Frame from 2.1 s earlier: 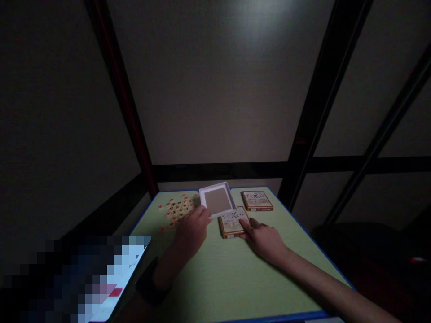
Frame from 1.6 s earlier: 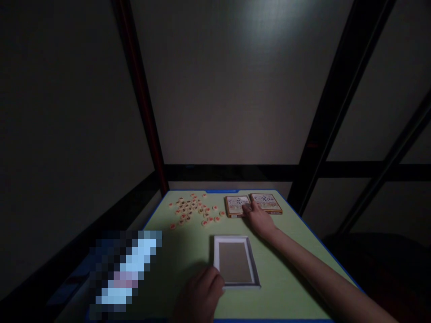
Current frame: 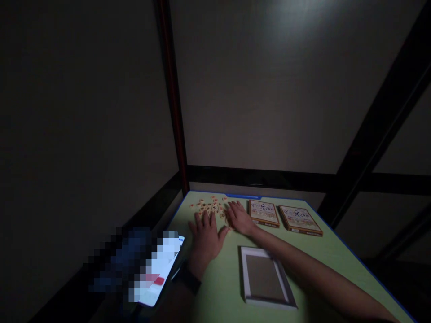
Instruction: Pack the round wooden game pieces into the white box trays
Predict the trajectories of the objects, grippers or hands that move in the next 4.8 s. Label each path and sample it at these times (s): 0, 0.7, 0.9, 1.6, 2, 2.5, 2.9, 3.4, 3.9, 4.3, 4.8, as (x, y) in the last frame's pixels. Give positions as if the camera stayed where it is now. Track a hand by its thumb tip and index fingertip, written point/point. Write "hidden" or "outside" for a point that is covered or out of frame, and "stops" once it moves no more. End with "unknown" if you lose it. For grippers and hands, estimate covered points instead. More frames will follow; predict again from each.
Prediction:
left hand: (224, 226)/(213, 213) (222, 221)/(215, 209) (222, 222)/(215, 211) (215, 220)/(208, 210) (199, 217)/(200, 211) (209, 218)/(202, 210) (211, 219)/(205, 211) (211, 220)/(206, 212) (211, 219)/(207, 211) (219, 224)/(223, 218) (226, 239)/(228, 241)
right hand: (227, 208)/(225, 204) (219, 197)/(215, 199) (217, 200)/(215, 206) (198, 200)/(193, 203) (196, 215)/(191, 220) (217, 197)/(215, 206) (220, 200)/(217, 208) (217, 205)/(209, 207) (223, 205)/(215, 205) (236, 211)/(232, 212) (232, 231)/(233, 226)

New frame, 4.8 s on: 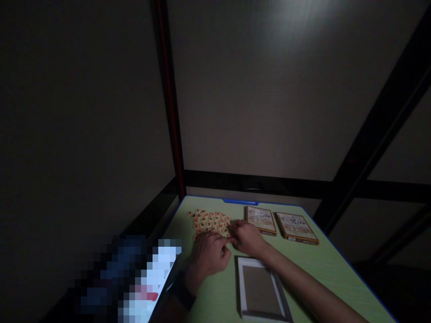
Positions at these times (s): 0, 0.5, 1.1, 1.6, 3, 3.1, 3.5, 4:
round wooden game piece: hidden hidden hidden (246, 238) (241, 264) stops
round wooden game piece: hidden hidden hidden hidden hidden hidden (236, 241) (245, 250)
left hand: (223, 248)/(225, 250) (227, 255)/(229, 258) (228, 252)/(228, 255) (246, 232)/(245, 236) (243, 240)/(235, 237) (243, 240)/(236, 237) (244, 241)/(237, 236) (248, 255)/(245, 237)
right hand: (229, 239)/(231, 234) (233, 223)/(234, 226) (226, 221)/(226, 220) (246, 240)/(242, 237) (243, 267)/(235, 267) (243, 266)/(235, 266) (246, 263)/(238, 262) (245, 251)/(240, 242)

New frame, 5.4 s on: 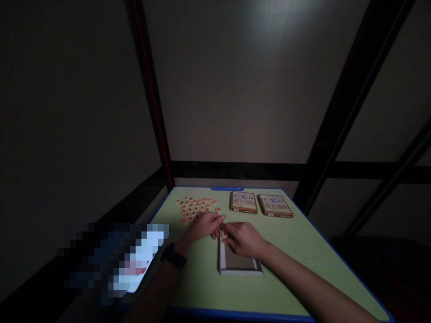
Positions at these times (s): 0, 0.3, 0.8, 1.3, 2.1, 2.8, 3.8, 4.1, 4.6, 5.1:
round wooden game piece: hidden hidden hidden hidden hidden hidden (236, 215) (233, 217) (236, 231) (233, 237)
left hand: (227, 216)/(221, 228) (227, 217)/(221, 228) (209, 211)/(209, 218) (216, 225)/(214, 228) (215, 224)/(214, 228) (214, 219)/(214, 225) (226, 206)/(226, 216) (230, 212)/(229, 217) (228, 214)/(226, 212) (227, 219)/(227, 218)
right hand: (224, 241)/(224, 235) (224, 240)/(224, 235) (227, 233)/(223, 227) (213, 205)/(213, 206) (202, 201)/(201, 202) (200, 201)/(198, 199) (234, 217)/(230, 214) (230, 222)/(227, 213) (240, 237)/(234, 235) (237, 244)/(231, 238)

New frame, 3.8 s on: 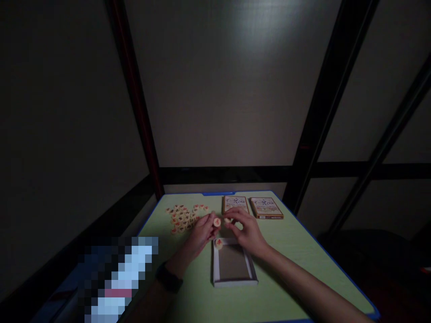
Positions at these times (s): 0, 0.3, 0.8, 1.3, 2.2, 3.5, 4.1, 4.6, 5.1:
round wooden game piece: (228, 221) (225, 224) (229, 237) (226, 243) (225, 245) hidden hidden hidden hidden
round wooden game piece: (217, 222) (219, 224) (216, 221) (217, 226) (223, 230) (224, 242) stops
left hand: (217, 212)/(218, 223) (221, 218)/(221, 223) (220, 220)/(218, 218) (220, 225)/(220, 224) (226, 230)/(224, 221) (220, 247)/(223, 242) (208, 225)/(211, 222) (175, 219)/(181, 219) (163, 221)/(168, 220)
right hand: (226, 223)/(222, 220) (222, 228)/(219, 219) (233, 243)/(228, 241) (230, 251)/(225, 245) (225, 235)/(220, 223) (228, 246)/(219, 237) (226, 228)/(226, 226) (229, 223)/(228, 227) unknown

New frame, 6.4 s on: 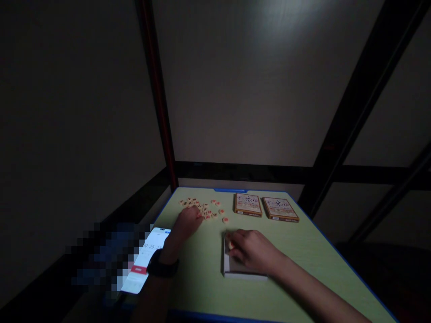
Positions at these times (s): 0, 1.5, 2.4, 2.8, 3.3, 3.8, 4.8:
round wooden game piece: (200, 216) (237, 236) (229, 247) stops
left hand: (197, 216)/(197, 218) (225, 240)/(226, 231) (220, 242)/(220, 238) (221, 244)/(221, 239) (220, 244)/(221, 238) (220, 242)/(220, 237) (210, 215)/(212, 213)
right hand: (232, 253)/(232, 248) (238, 241)/(236, 240) (231, 254)/(227, 244) (230, 251)/(227, 245) (236, 250)/(229, 245) (233, 243)/(232, 241) (227, 219)/(224, 218)

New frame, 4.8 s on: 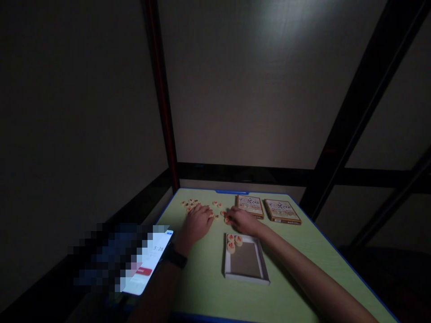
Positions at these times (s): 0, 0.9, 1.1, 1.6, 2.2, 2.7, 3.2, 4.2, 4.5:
round wooden game piece: (227, 220) (237, 223) (240, 224) (241, 253) (238, 251) hidden hidden hidden hidden
round wooden game piece: hidden (224, 211) (243, 219) (246, 248) (244, 249) (239, 249) stops
left hand: (212, 217)/(214, 214) (215, 216)/(218, 215) (221, 220)/(227, 221) (227, 235)/(236, 235) (229, 236)/(236, 239) (231, 239)/(237, 237) (235, 260)/(237, 243) (231, 260)/(235, 241) (227, 235)/(230, 227)
right hand: (229, 221)/(226, 219) (228, 213)/(226, 212) (240, 226)/(238, 224) (247, 252)/(241, 247) (247, 253)/(240, 250) (242, 254)/(236, 248) (242, 256)/(237, 250) (241, 252)/(240, 252) (248, 238)/(249, 243)

